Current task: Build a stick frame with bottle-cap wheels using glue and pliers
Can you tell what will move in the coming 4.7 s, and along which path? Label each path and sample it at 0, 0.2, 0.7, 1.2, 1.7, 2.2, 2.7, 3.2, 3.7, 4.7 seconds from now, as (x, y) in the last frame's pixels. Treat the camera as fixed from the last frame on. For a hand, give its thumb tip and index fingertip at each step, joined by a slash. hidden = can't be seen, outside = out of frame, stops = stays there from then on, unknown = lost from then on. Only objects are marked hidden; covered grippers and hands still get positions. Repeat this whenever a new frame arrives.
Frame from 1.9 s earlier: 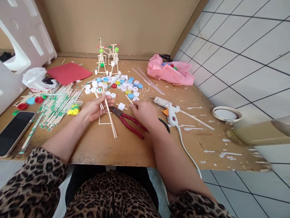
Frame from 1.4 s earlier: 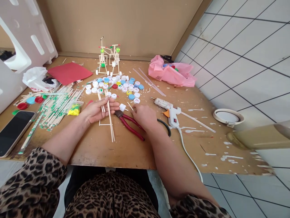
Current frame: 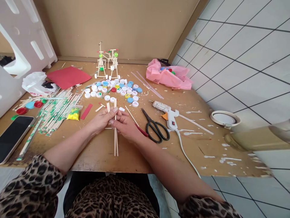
long wooden stick: (115, 127) (119, 124) (117, 128) (119, 132) (116, 124) (125, 132) (160, 96) (120, 105) (119, 105) (124, 103)
long wooden stick: (117, 127) (120, 124) (118, 128) (120, 132) (118, 124) (127, 132) (162, 98) (122, 105) (120, 105) (127, 104)
short wooden stick pieces: (108, 109) (115, 107) (112, 111) (112, 114) (106, 108) (109, 111) (90, 96) (90, 96) (98, 102) (112, 121)
left hand: (122, 108)/(121, 117) (120, 109)/(121, 111) (120, 110)/(117, 111) (120, 112)/(118, 110) (111, 103)/(109, 102) (112, 108)/(113, 104) (93, 90)/(92, 91) (95, 90)/(93, 91) (105, 98)/(102, 96) (119, 122)/(119, 118)
right hand: (106, 120)/(113, 125) (110, 115)/(114, 120) (108, 121)/(109, 124) (109, 122)/(116, 130) (116, 115)/(111, 108) (118, 118)/(110, 115) (137, 106)/(133, 109) (115, 114)/(119, 120) (114, 114)/(117, 122) (115, 110)/(117, 116)

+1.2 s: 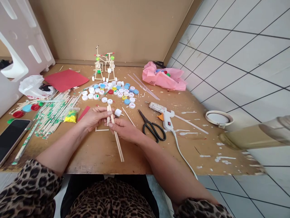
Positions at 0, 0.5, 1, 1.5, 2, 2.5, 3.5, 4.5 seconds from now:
long wooden stick: (116, 133) (113, 126) (121, 133) (154, 97) (117, 107) (116, 107) (120, 105) (116, 107)
long wooden stick: (117, 133) (114, 125) (123, 132) (152, 102) (116, 108) (114, 108) (119, 108) (123, 110)
short wooden stick pieces: (108, 115) (103, 110) (106, 113) (87, 98) (87, 98) (95, 103) (108, 122) (103, 122)
left hand: (116, 113)/(115, 111) (108, 105)/(106, 104) (109, 109)/(109, 106) (90, 93)/(89, 93) (92, 92)/(90, 93) (101, 100)/(99, 98) (115, 123)/(115, 119) (111, 124)/(108, 124)
right hand: (105, 123)/(113, 131) (112, 116)/(107, 110) (114, 119)/(107, 117) (132, 107)/(129, 110) (112, 115)/(116, 121) (111, 116)/(114, 124) (111, 111)/(114, 117) (110, 112)/(112, 117)

